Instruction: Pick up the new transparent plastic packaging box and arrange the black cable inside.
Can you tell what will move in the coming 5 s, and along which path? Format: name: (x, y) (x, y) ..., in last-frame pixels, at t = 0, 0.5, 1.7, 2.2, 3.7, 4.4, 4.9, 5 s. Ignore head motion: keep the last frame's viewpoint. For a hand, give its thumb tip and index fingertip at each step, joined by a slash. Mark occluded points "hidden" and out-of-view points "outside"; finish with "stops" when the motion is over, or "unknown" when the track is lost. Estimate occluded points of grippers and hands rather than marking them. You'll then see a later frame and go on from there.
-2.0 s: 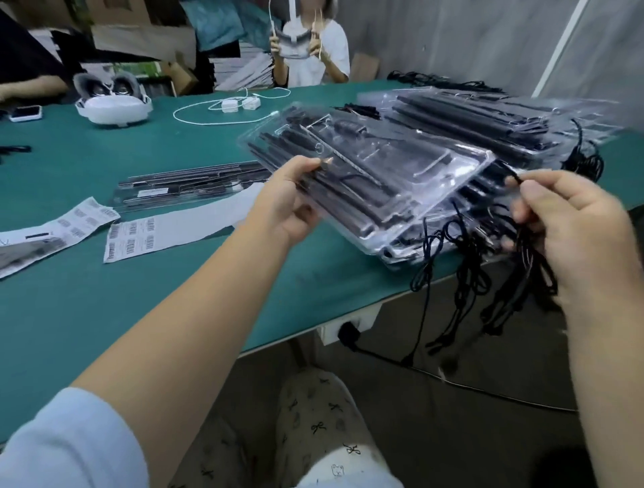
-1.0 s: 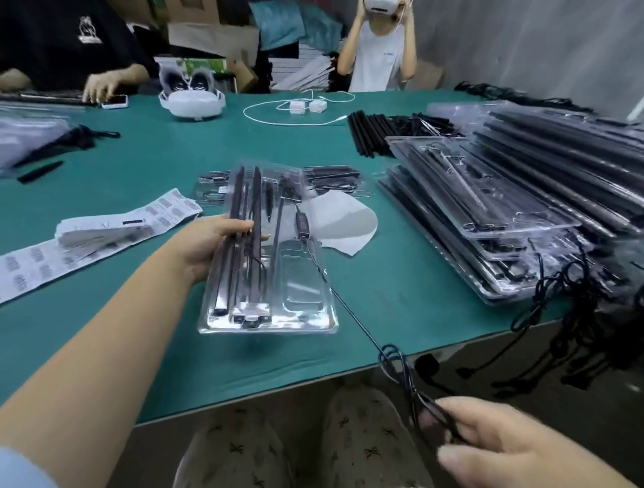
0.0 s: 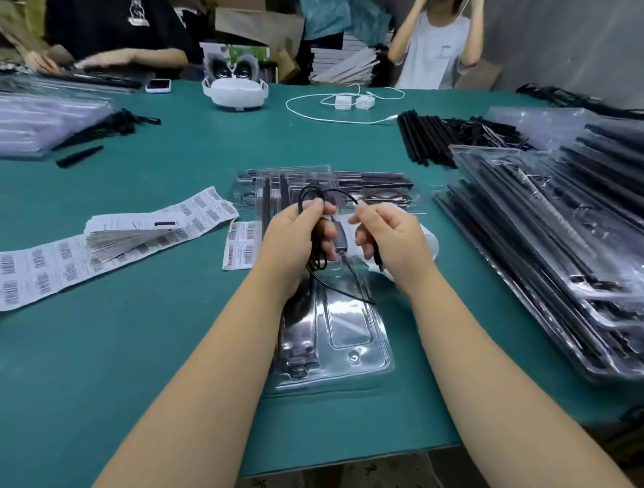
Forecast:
clear plastic clamshell package with black rods: (314, 277) (314, 277) (314, 277) (314, 277) (301, 270) (304, 275) stops
black USB cable: (317, 226) (312, 240) (310, 244) (299, 240) (441, 232) (410, 241) (408, 270) (410, 267)
left hand: (318, 201)/(332, 213) (335, 193)/(337, 210) (303, 185)/(316, 207) (297, 177)/(308, 198) (385, 305)/(382, 291) (383, 252)/(379, 229) (367, 263)/(369, 230) (379, 274)/(380, 230)
right hand: (357, 206)/(350, 223) (330, 238)/(320, 234) (330, 243)/(318, 227) (355, 272)/(351, 278) (426, 174)/(443, 221) (369, 217)/(396, 257) (374, 287)/(378, 301) (381, 283)/(379, 295)

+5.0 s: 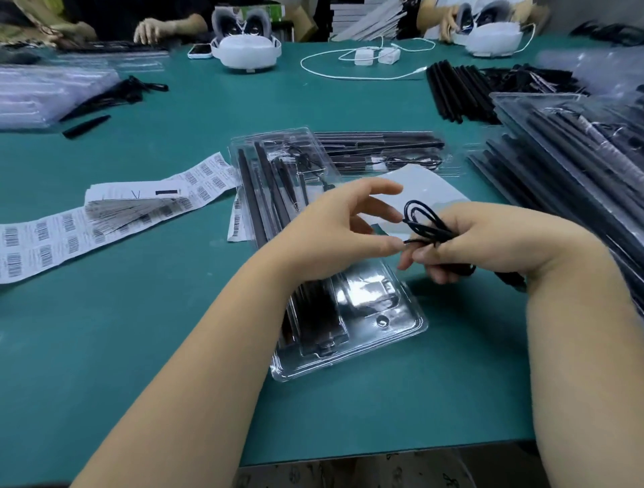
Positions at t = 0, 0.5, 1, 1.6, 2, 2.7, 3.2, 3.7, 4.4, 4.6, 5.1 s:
clear plastic clamshell package with black rods: (310, 250) (310, 250) (310, 250) (310, 250) (310, 250) (319, 241) (329, 274) (322, 272) stops
black USB cable: (441, 236) (412, 215) (401, 206) (397, 182) (409, 189) (425, 198) (462, 192) (436, 193) (402, 247) stops
left hand: (403, 245)/(405, 193) (397, 203)/(414, 225) (408, 223)/(407, 240) (391, 193)/(398, 225) (414, 213)/(407, 229) (391, 223)/(384, 226) (399, 278)/(401, 282) (401, 244)/(391, 243) (394, 218)/(400, 230) (396, 219)/(398, 232) (358, 179)/(364, 180)
right hand: (405, 256)/(402, 270) (413, 222)/(422, 226) (398, 211)/(393, 188) (395, 187)/(396, 168) (383, 165)/(377, 195) (393, 172)/(397, 184) (458, 135)/(463, 165) (387, 180)/(420, 203) (400, 258)/(385, 246) (401, 259)/(373, 254) (379, 260)/(398, 266)

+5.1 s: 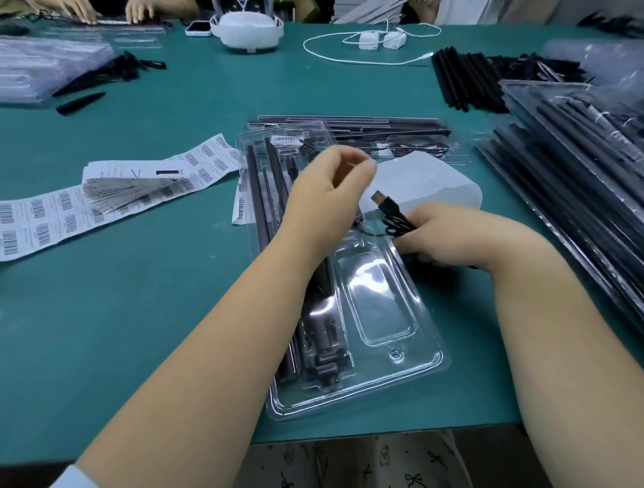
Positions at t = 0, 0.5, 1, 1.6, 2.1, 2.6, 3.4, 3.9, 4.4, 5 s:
clear plastic clamshell package with black rods: (329, 258) (329, 258) (325, 245) (319, 235) (319, 228) (317, 230) (301, 234) (304, 236) (304, 229) (316, 229)
black USB cable: (411, 233) (425, 253) (428, 255) (413, 243) (409, 227) (405, 230) (369, 254) (359, 255) (356, 261) (360, 257)
left hand: (368, 162)/(374, 163) (443, 400)/(382, 281) (430, 360)/(384, 323) (391, 286)/(369, 312) (359, 275)/(358, 294) (364, 282)/(359, 301) (364, 278)/(359, 290) (376, 287)/(363, 297) (384, 344)/(366, 246) (377, 335)/(375, 230)
right hand: (384, 246)/(404, 252) (395, 242)/(407, 271) (391, 236)/(405, 266) (384, 221)/(398, 244) (381, 213)/(392, 234) (378, 205)/(390, 216) (373, 248)/(383, 255) (364, 254)/(370, 259) (364, 262)/(358, 253) (362, 280)/(409, 271)

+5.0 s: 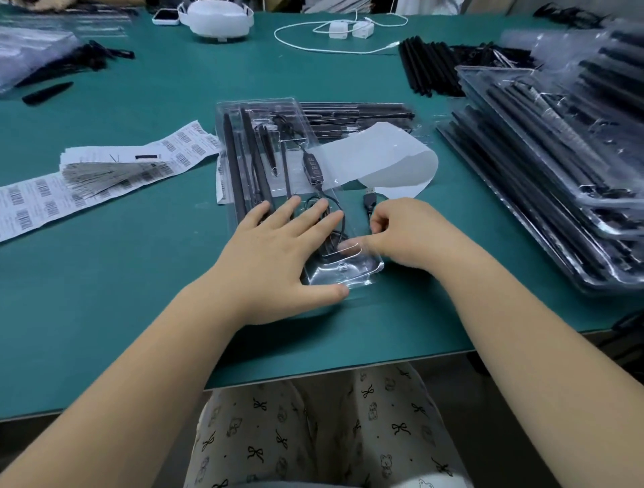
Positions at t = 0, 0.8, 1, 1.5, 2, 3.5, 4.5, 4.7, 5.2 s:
black USB cable: (334, 226) (334, 223) (346, 239) (342, 240) (336, 228) (327, 227) stops
left hand: (348, 285)/(345, 199) (389, 260)/(339, 239) (331, 211)/(342, 219) (306, 213)/(333, 208) (379, 257)/(346, 216) (372, 247)/(339, 220) (384, 261)/(338, 197) (385, 270)/(338, 203) (338, 238)/(332, 188)
right hand: (336, 247)/(377, 237) (372, 200)/(376, 208) (357, 211)/(359, 217) (341, 210)/(339, 198) (354, 269)/(325, 223) (335, 244)/(322, 215) (349, 204)/(365, 235) (350, 204)/(350, 180) (354, 200)/(353, 212)

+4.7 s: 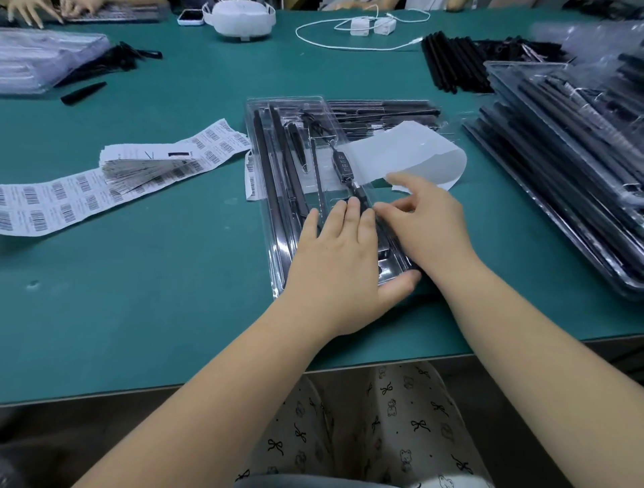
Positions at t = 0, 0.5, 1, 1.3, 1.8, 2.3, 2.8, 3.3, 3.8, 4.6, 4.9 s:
left hand: (415, 267)/(366, 200) (366, 234)/(360, 185) (362, 226)/(356, 176) (384, 290)/(373, 224) (393, 282)/(380, 250) (375, 260)/(363, 261) (383, 258)/(361, 261) (375, 259)/(359, 260) (382, 261)/(363, 263) (399, 279)/(385, 215) (399, 281)/(387, 216)
right hand: (377, 201)/(377, 177) (381, 197)/(379, 209) (370, 243)/(384, 269) (393, 248)/(402, 256) (411, 255)/(398, 242) (404, 256)/(407, 252) (377, 251)/(379, 227) (373, 246)/(365, 210) (385, 250)/(357, 207) (397, 219)/(375, 181) (375, 195)/(362, 174)

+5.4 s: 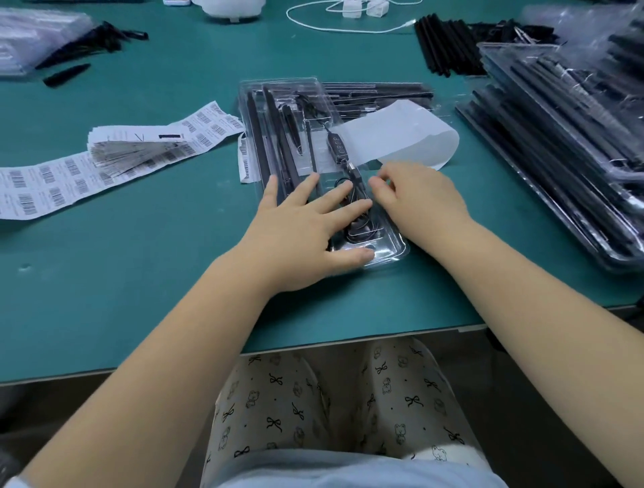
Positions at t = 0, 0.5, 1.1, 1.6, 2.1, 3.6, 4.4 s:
black USB cable: (356, 208) (356, 208) (356, 208) (356, 208) (356, 208) (351, 194) (368, 207)
left hand: (373, 249)/(372, 193) (367, 247)/(371, 188) (381, 271)/(364, 180) (398, 260)/(365, 204) (414, 250)/(387, 238) (397, 212)/(375, 220) (388, 223)/(357, 172)
right hand: (372, 174)/(375, 180) (384, 196)/(380, 176) (377, 191)/(365, 198) (383, 192)/(370, 186) (398, 183)/(376, 197) (374, 200)/(343, 187) (373, 196)/(353, 189)

